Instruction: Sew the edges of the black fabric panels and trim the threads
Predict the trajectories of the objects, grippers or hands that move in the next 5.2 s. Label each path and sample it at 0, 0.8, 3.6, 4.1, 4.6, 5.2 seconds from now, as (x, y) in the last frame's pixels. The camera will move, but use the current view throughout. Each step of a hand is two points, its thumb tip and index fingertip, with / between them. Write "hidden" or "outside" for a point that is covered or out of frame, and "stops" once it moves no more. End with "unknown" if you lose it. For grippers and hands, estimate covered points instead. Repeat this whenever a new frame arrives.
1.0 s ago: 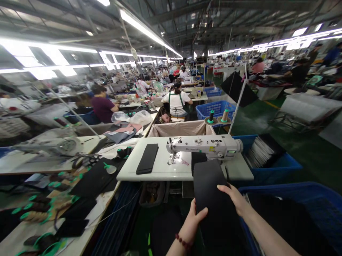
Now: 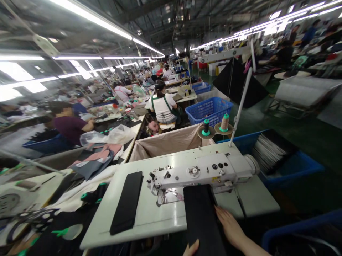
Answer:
stack of black fabric panels: (203, 220) (202, 201) (208, 205) hidden hidden hidden
stack of black fabric panels: hidden hidden hidden (213, 241) (204, 243) (201, 206)
left hand: (198, 239)/(198, 231) (197, 194)/(195, 190) outside/(187, 253) (203, 251)/(202, 233) (194, 242)/(189, 226) (192, 193)/(187, 185)

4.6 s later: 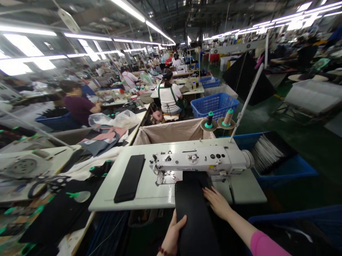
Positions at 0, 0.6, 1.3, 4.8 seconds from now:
stack of black fabric panels: (193, 217) (195, 189) (197, 187) (192, 190)
left hand: (186, 214)/(182, 203) (188, 177)/(185, 171) (189, 176)/(186, 172) (139, 164)/(136, 158)
right hand: (211, 202)/(201, 194) (217, 204)/(205, 192) (204, 190)/(207, 183) (159, 204)/(157, 202)

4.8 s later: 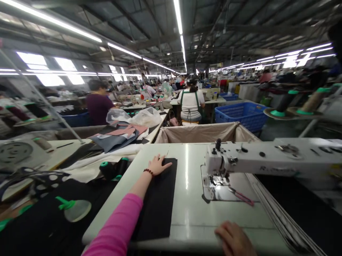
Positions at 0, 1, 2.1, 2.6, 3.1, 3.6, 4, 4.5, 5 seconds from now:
single black fabric panel: hidden hidden hidden (323, 212) outside (204, 241) (210, 233) (210, 223) (210, 222)
pink-handled thread snips: (242, 196) (238, 193) outside (286, 247) (248, 218) (224, 199) stops
right hand: (221, 240)/(215, 235) (246, 204)/(240, 199) outside/(326, 239) outside outside (227, 195)/(217, 186) (229, 196)/(218, 185) (226, 194)/(217, 185) (226, 194)/(217, 184)

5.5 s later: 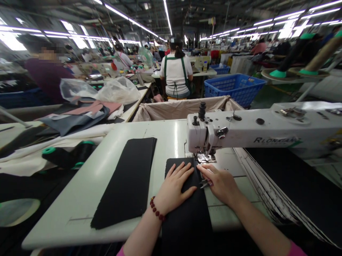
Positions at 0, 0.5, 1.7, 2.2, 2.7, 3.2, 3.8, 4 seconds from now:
single black fabric panel: (186, 210) (186, 201) (181, 160) (179, 150) (178, 141) stops
left hand: (195, 188)/(196, 169) (193, 187)/(196, 171) (190, 184)/(194, 170) (190, 181)/(194, 169) (192, 178)/(192, 162) (193, 175)/(191, 160) (191, 170)/(193, 160) (190, 171)/(193, 161)

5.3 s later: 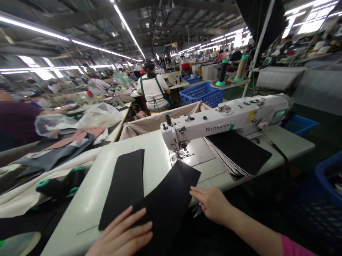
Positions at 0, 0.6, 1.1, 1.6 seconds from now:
single black fabric panel: (163, 206) (171, 186) stops
pink-handled thread snips: (198, 210) (229, 194) (216, 195) (217, 192)
right hand: (201, 202)/(188, 191) (226, 196)/(226, 194) (218, 200)/(220, 203) (220, 195)/(222, 201)

